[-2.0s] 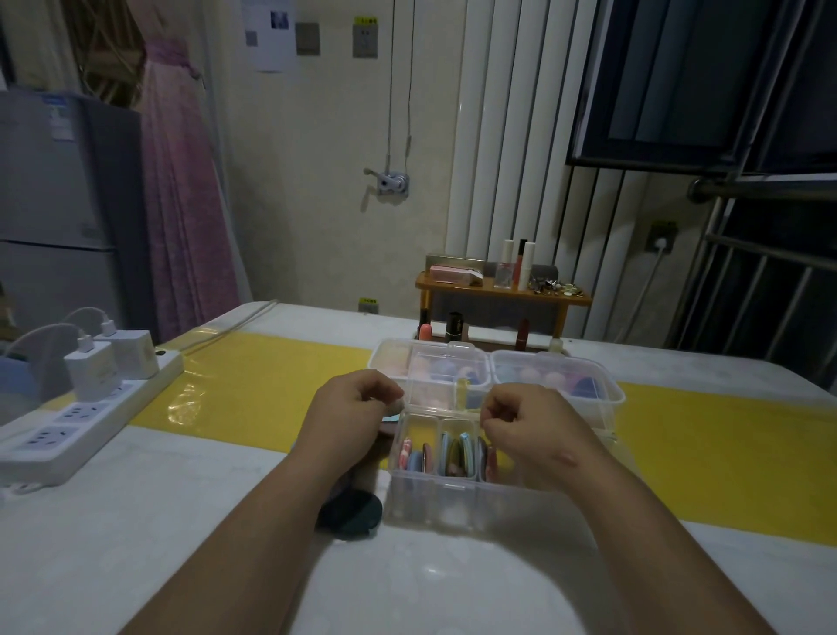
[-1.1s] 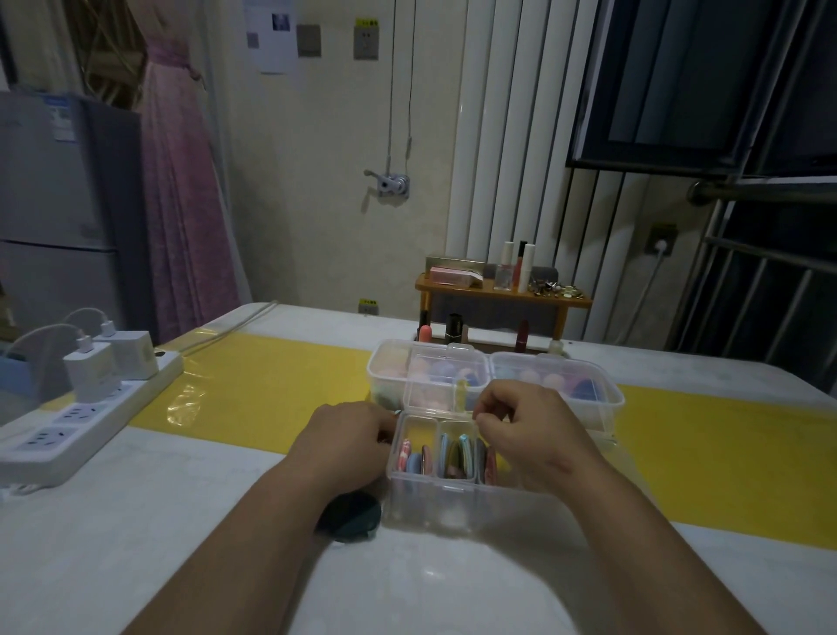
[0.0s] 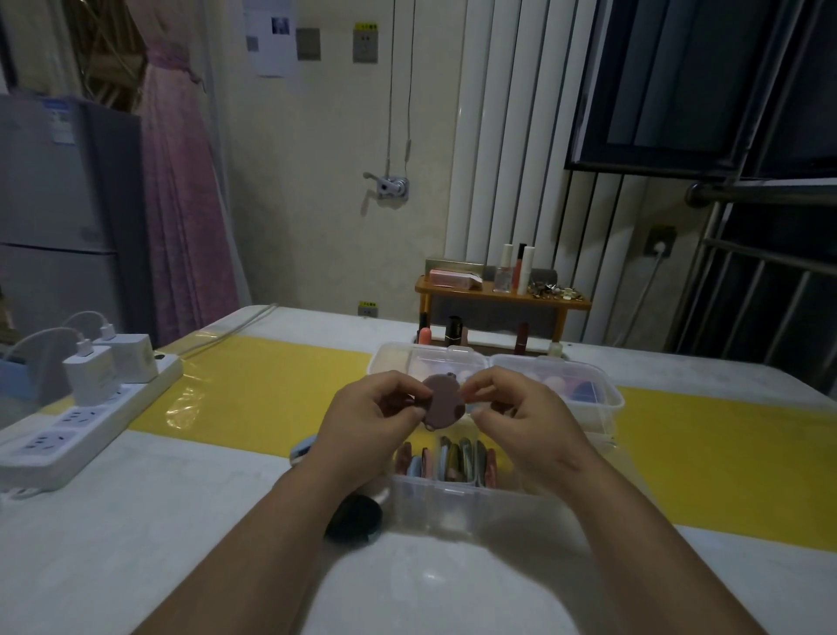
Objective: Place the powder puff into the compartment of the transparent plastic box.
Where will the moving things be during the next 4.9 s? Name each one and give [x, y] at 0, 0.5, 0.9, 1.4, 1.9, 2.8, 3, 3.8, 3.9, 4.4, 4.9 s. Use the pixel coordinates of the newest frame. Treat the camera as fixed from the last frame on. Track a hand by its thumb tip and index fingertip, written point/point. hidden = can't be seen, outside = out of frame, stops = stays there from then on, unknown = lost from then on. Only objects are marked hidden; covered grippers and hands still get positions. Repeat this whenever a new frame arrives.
mauve powder puff: [442, 401] [494, 418] [506, 453] [507, 470] [501, 468] [490, 465] stops
green powder puff: hidden hidden hidden hidden hidden [362, 441] [362, 441] [375, 388] [379, 382] [437, 398] [517, 427]
left hand: [417, 408]/[431, 395] [413, 409]/[430, 399] [412, 412]/[428, 408] [399, 417]/[429, 409] [400, 413]/[417, 403] [318, 418]/[357, 399] [344, 425]/[364, 419] [350, 379]/[358, 377] [354, 380]/[365, 379] [411, 398]/[424, 391] [399, 401]/[414, 400]
right hand: [470, 404]/[456, 394] [502, 396]/[493, 402] [498, 408]/[499, 424] [491, 429]/[493, 441] [495, 449]/[478, 447] [479, 428]/[473, 432] [480, 427]/[473, 431] [483, 417]/[471, 419] [483, 417]/[471, 417] [471, 405]/[446, 383] [519, 382]/[514, 406]

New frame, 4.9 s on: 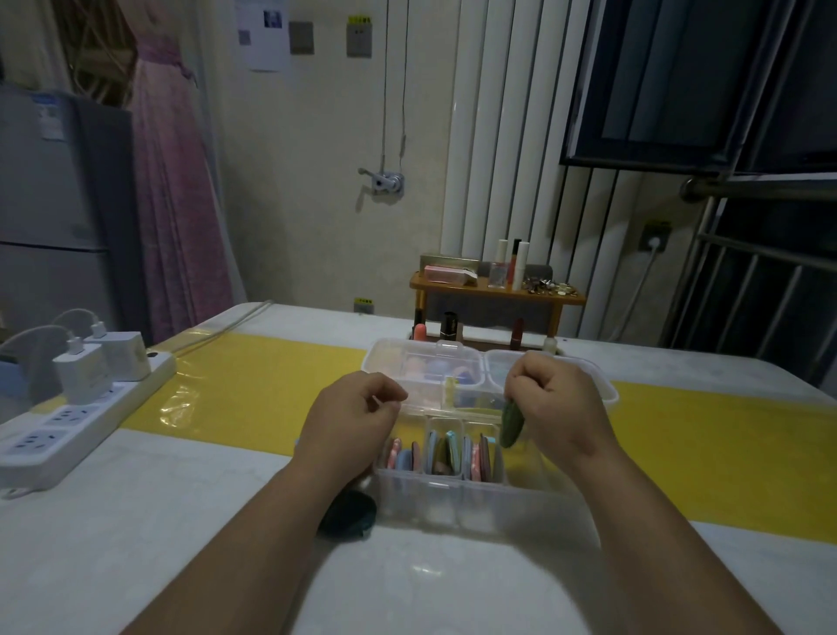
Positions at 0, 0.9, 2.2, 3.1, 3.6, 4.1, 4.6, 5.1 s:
green powder puff: [511, 422] [515, 465] [509, 472] stops
pale gray-blue powder puff: hidden hidden hidden [383, 379] [437, 392] [512, 421] [527, 449] [522, 470]
left hand: [393, 397]/[408, 395] [396, 401]/[409, 400] [350, 415]/[347, 403] [360, 375]/[371, 368] [413, 394]/[425, 378] [399, 402]/[410, 403] stops
right hand: [513, 377]/[508, 401] [503, 434]/[499, 436] [488, 416]/[482, 420] [484, 406]/[476, 410] [468, 398]/[449, 386] [513, 387]/[513, 399] [512, 405]/[520, 422] [505, 436]/[502, 450]

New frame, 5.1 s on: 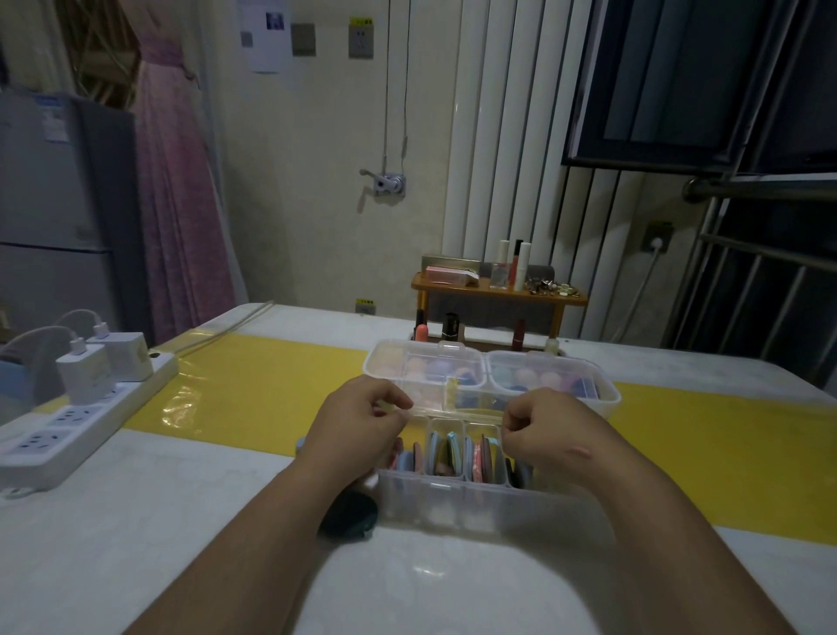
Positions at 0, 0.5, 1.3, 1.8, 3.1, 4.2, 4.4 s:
brown powder puff with pale ribbon: hidden hidden hidden [407, 386] [533, 443] [525, 470] [525, 471]
left hand: [401, 407]/[409, 407] [379, 399]/[400, 393] [350, 406]/[362, 417] [384, 382]/[403, 368] [387, 406]/[407, 402] stops
right hand: [507, 437]/[504, 451] [507, 424]/[502, 438] [490, 417]/[484, 422] [487, 406]/[475, 400] [514, 400]/[524, 415] [510, 433]/[496, 444] [522, 443]/[504, 443]

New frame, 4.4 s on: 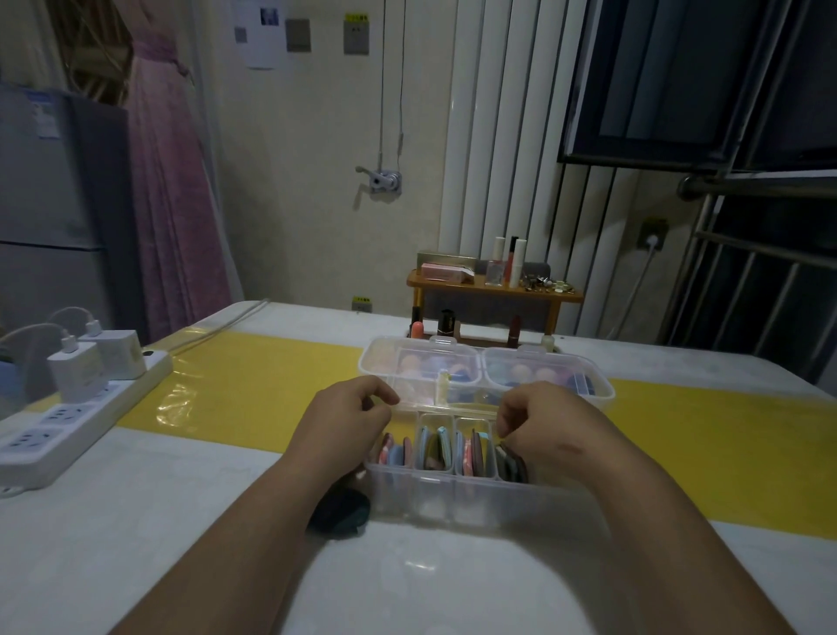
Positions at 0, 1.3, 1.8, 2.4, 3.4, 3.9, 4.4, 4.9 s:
periwinkle blue powder puff: hidden hidden [360, 379] [451, 404] [542, 470] stops
left hand: [381, 402]/[399, 400] [327, 429]/[346, 408] [344, 373]/[348, 369] [403, 395]/[418, 389] [381, 413]/[395, 417] [374, 398]/[378, 401] [340, 430]/[362, 427] [362, 472]/[369, 444]
right hand: [517, 439]/[499, 438] [483, 405]/[468, 407] [480, 399]/[465, 399] [473, 386]/[456, 385] [533, 427]/[529, 437] [534, 420]/[528, 432] [496, 402]/[490, 408] [486, 403]/[482, 408]

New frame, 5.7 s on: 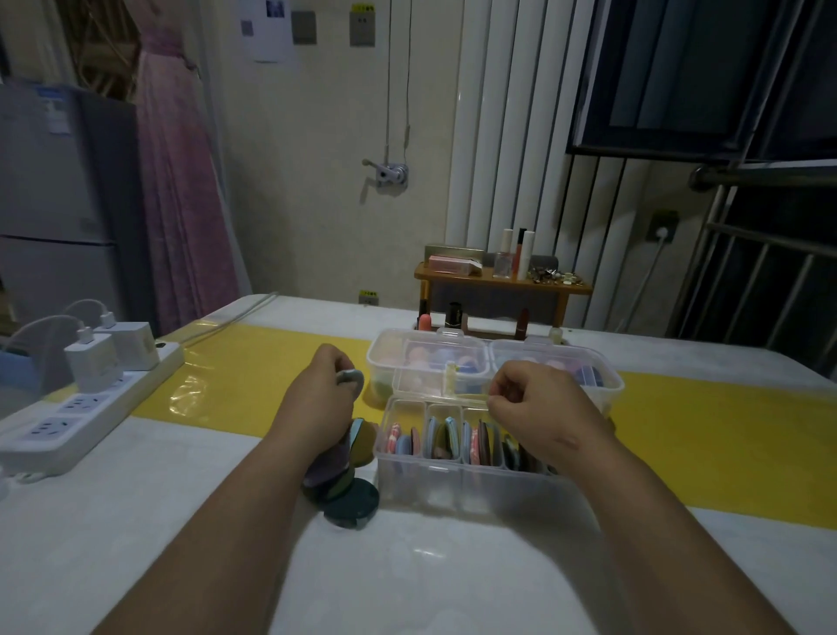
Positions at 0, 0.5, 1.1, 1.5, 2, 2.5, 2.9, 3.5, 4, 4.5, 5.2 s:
teal powder puff with ribbon: [351, 381] [392, 366] [431, 369] [450, 366] [491, 369] [556, 406] [564, 438] [555, 455] [548, 457] stops
olive powder puff with blue ribbon: [362, 443] [362, 443] [362, 443] [362, 443] [362, 443] [362, 443] [362, 443] [362, 443] [362, 443] [362, 443] [361, 409]
left hand: [350, 376]/[350, 374] [374, 360]/[371, 355] [410, 378]/[421, 353] [428, 392]/[438, 355] [403, 388]/[415, 376] [386, 398]/[384, 390] [384, 399]/[383, 390] [386, 398]/[386, 390] [339, 409]/[375, 408] [338, 420]/[358, 427] [351, 381]/[348, 379]
right hand: [489, 394]/[485, 397] [483, 394]/[479, 398] [478, 391]/[474, 396] [477, 381]/[474, 336] [511, 359]/[498, 358] [545, 370]/[551, 386] [542, 403]/[556, 416] [547, 428]/[538, 428] [540, 411]/[534, 423] [507, 396]/[501, 404] [500, 391]/[495, 398]

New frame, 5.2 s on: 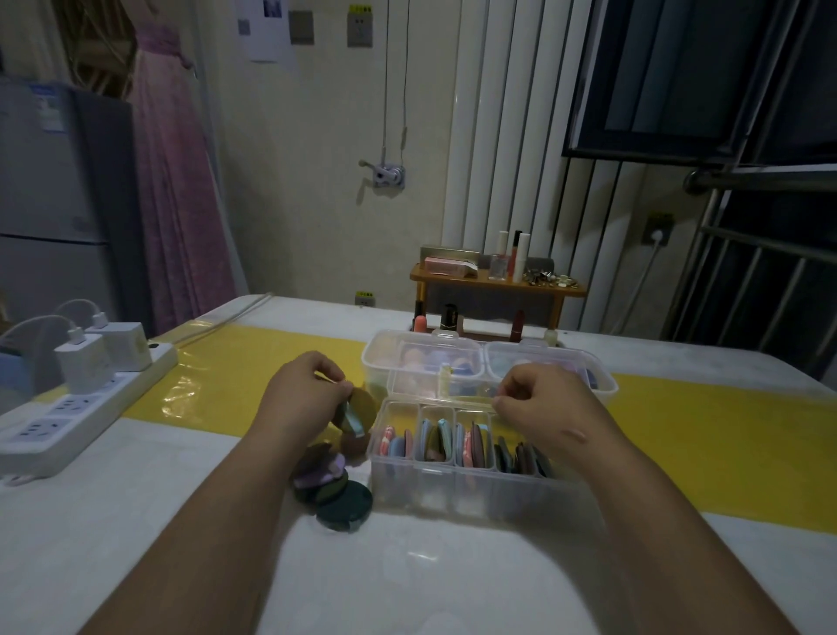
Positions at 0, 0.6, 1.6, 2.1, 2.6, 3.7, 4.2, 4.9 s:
olive powder puff with blue ribbon: [354, 411] [402, 370] [509, 402] [556, 438] [558, 456] [552, 455] [553, 462] [553, 462]
left hand: [346, 382]/[343, 381] [378, 367]/[385, 362] [397, 387]/[405, 381] [378, 407]/[387, 402] [380, 406]/[388, 405] [383, 403]/[395, 404] [354, 403]/[372, 398] [362, 414]/[353, 418]
right hand: [495, 393]/[490, 400] [481, 390]/[473, 391] [516, 373]/[508, 383] [532, 393]/[537, 411] [535, 419]/[530, 426] [543, 417]/[537, 427] [519, 385]/[512, 397] [501, 388]/[494, 395]

